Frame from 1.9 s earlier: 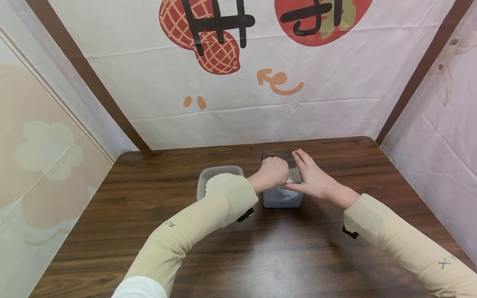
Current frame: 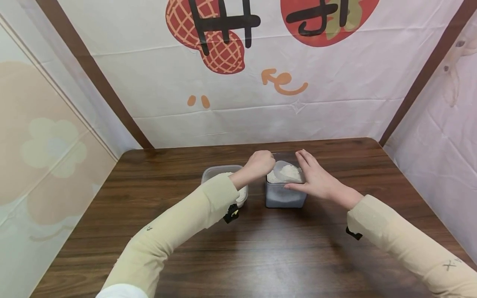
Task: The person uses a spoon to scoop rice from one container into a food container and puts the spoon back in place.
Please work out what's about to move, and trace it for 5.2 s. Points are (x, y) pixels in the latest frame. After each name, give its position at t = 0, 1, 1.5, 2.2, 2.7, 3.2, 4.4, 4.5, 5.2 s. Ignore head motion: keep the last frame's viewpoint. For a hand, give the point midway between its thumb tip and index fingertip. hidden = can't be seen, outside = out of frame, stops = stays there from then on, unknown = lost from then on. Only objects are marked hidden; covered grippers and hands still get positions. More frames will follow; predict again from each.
translucent plastic scoop: (285, 172) (283, 172) (283, 170) (279, 166) (274, 165) (264, 162) (231, 169) (228, 169) (213, 177)
left hand: (260, 165) (258, 164) (255, 164) (249, 161) (244, 160) (230, 160) (198, 169) (195, 170) (182, 177)

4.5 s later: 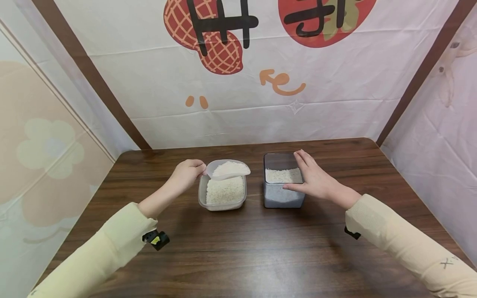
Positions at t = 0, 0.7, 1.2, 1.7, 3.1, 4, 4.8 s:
translucent plastic scoop: (227, 170) (212, 177) (204, 180) (197, 184) (194, 180) (220, 160) (257, 154)
left hand: (194, 170) (180, 177) (173, 179) (167, 182) (168, 175) (188, 154) (226, 148)

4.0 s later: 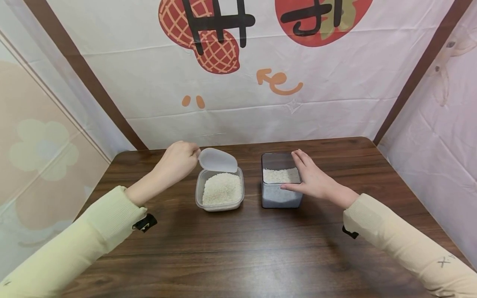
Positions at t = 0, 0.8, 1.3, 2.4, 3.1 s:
translucent plastic scoop: (217, 161) (255, 155) (268, 160) (277, 173) hidden
left hand: (185, 155) (222, 149) (241, 153) (254, 167) unknown

